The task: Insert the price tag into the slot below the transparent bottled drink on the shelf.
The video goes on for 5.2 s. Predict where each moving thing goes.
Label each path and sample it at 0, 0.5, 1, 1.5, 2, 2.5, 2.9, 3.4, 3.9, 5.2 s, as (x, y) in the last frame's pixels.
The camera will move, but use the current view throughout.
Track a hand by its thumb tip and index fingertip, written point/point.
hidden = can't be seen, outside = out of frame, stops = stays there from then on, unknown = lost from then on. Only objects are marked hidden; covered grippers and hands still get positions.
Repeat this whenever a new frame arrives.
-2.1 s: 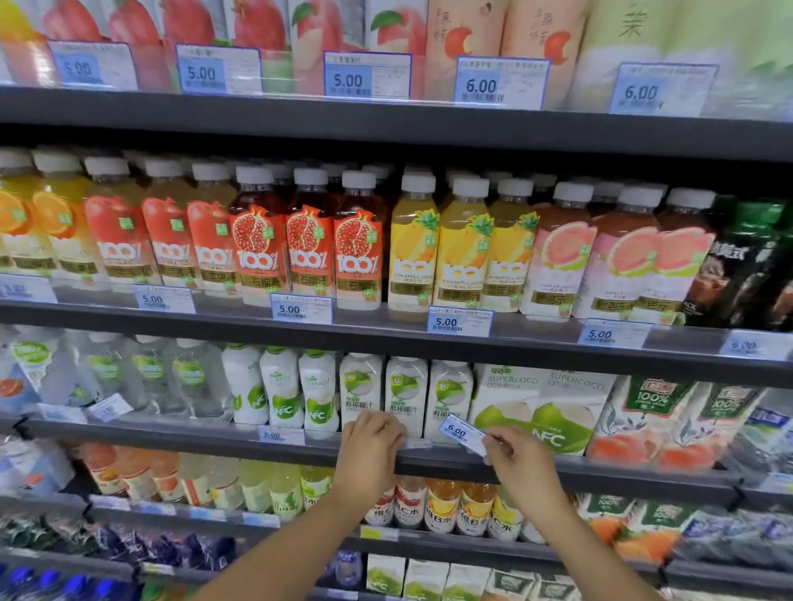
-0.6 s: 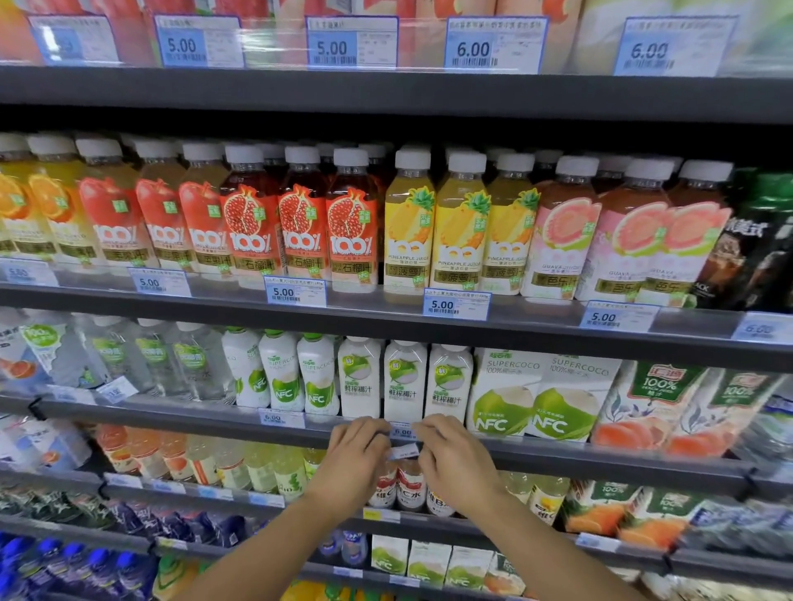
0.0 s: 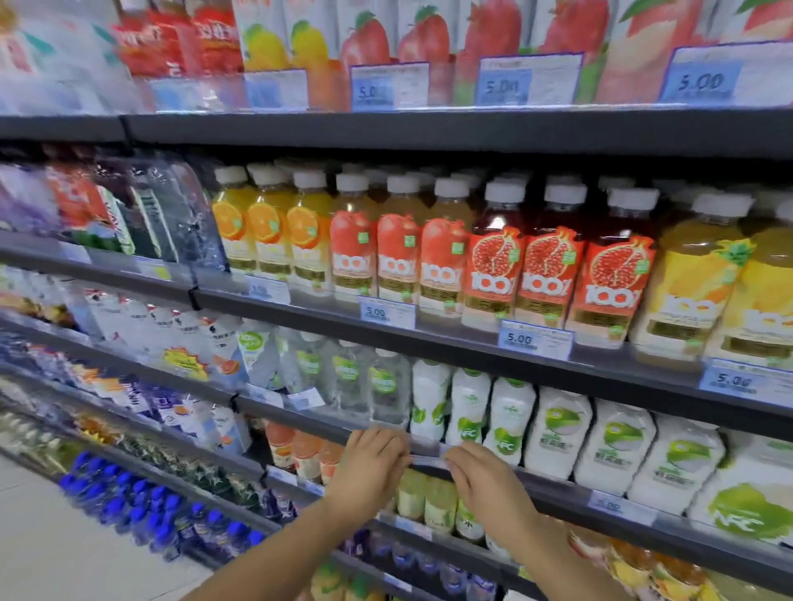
blue and white 5.50 price tag: (305, 399) (311, 405) (299, 395) (279, 380) (273, 381) (274, 391) (274, 400) (270, 398) stops
blue and white 6.00 price tag: (264, 395) (264, 395) (264, 395) hidden hidden hidden hidden (287, 408) (293, 420) (368, 423)
left hand: (410, 456)/(405, 457) (254, 401)/(255, 385) (255, 391)/(259, 390) (237, 417)/(244, 410) (241, 433)/(251, 416) (247, 423)/(253, 413) (251, 407)/(255, 406) (267, 398)/(276, 395) (270, 403)/(279, 398) (299, 480)/(310, 461)
right hand: (458, 472)/(451, 473) (316, 408)/(311, 410) (299, 396)/(296, 387) (283, 388)/(276, 391) (281, 391)/(272, 394) (296, 430)/(280, 416) (307, 424)/(292, 391) (287, 406)/(294, 382) (291, 414)/(288, 408) (377, 437)/(369, 432)

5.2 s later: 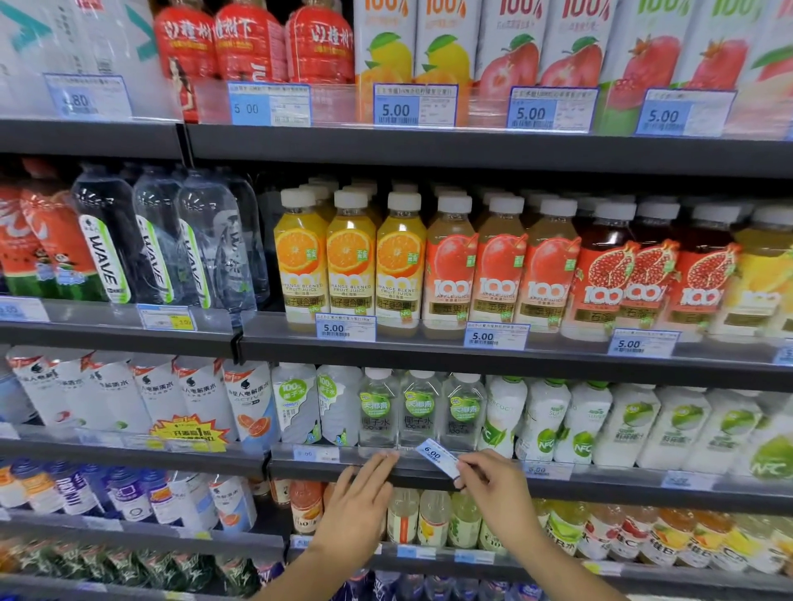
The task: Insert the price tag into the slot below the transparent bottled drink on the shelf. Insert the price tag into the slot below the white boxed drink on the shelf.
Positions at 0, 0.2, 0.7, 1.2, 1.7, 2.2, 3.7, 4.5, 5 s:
blue and white 6.00 price tag: (439, 457) (433, 445) (417, 451) (412, 462) stops
blue and white 10.90 price tag: hidden hidden hidden hidden hidden hidden (659, 472) (670, 445) outside
blue and white 13.00 price tag: hidden hidden hidden hidden hidden hidden hidden (629, 457) outside
left hand: (368, 542)/(382, 516) (384, 503)/(389, 491) (387, 484)/(389, 485) (389, 484)/(390, 485) (456, 480)/(455, 477) (522, 482)/(524, 485) (635, 466)/(646, 475) (619, 457)/(616, 436) outside
right hand: (465, 470)/(455, 466) (456, 458)/(447, 451) (436, 455)/(428, 447) (453, 499)/(435, 470) (554, 469)/(539, 448) (572, 467)/(553, 458) (664, 479)/(640, 465) (693, 449)/(679, 438) outside

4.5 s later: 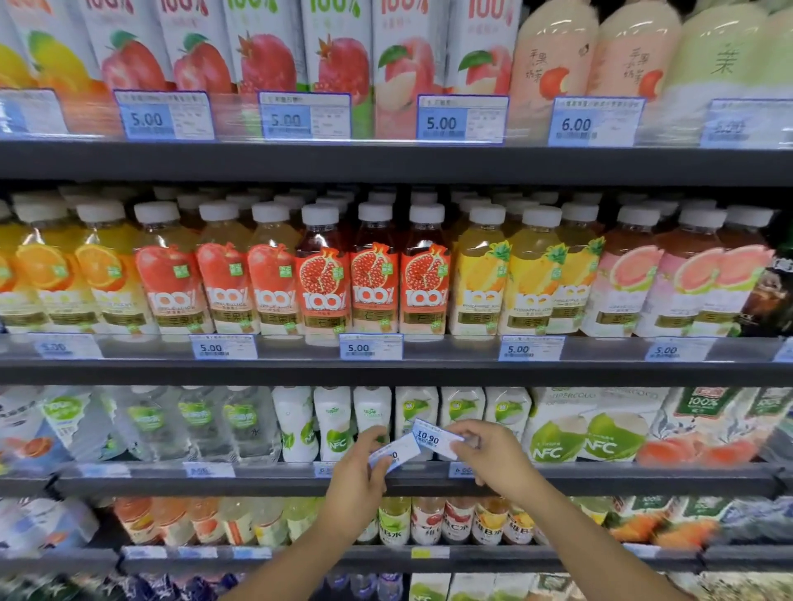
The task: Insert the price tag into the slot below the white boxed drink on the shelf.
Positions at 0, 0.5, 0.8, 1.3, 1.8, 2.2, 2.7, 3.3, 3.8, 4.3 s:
blue and white 10.90 price tag: (437, 439) (574, 452) (611, 450) (696, 460) (711, 456) (690, 451) (682, 459) (672, 466) (684, 468) (696, 469)
blue and white 13.00 price tag: (395, 454) (554, 502) (596, 511) (663, 525) (694, 505) (718, 490) (721, 493) (718, 489) (699, 475) (639, 455)
left hand: (386, 454)/(388, 433) (562, 501)/(550, 503) (568, 543)/(570, 530) (640, 523)/(644, 513) (686, 518)/(691, 498) (697, 497)/(695, 478) (703, 489)/(697, 473) (706, 484)/(695, 468) (688, 472)/(680, 464) (578, 550)/(566, 477)
right hand: (456, 442)/(447, 432) (610, 448)/(602, 445) (658, 461)/(649, 462) (739, 480)/(741, 484) (769, 476)/(771, 482) (759, 469)/(742, 458) (757, 468)/(732, 457) (778, 520)/(741, 484) (719, 468)/(700, 461) (666, 463)/(647, 457)

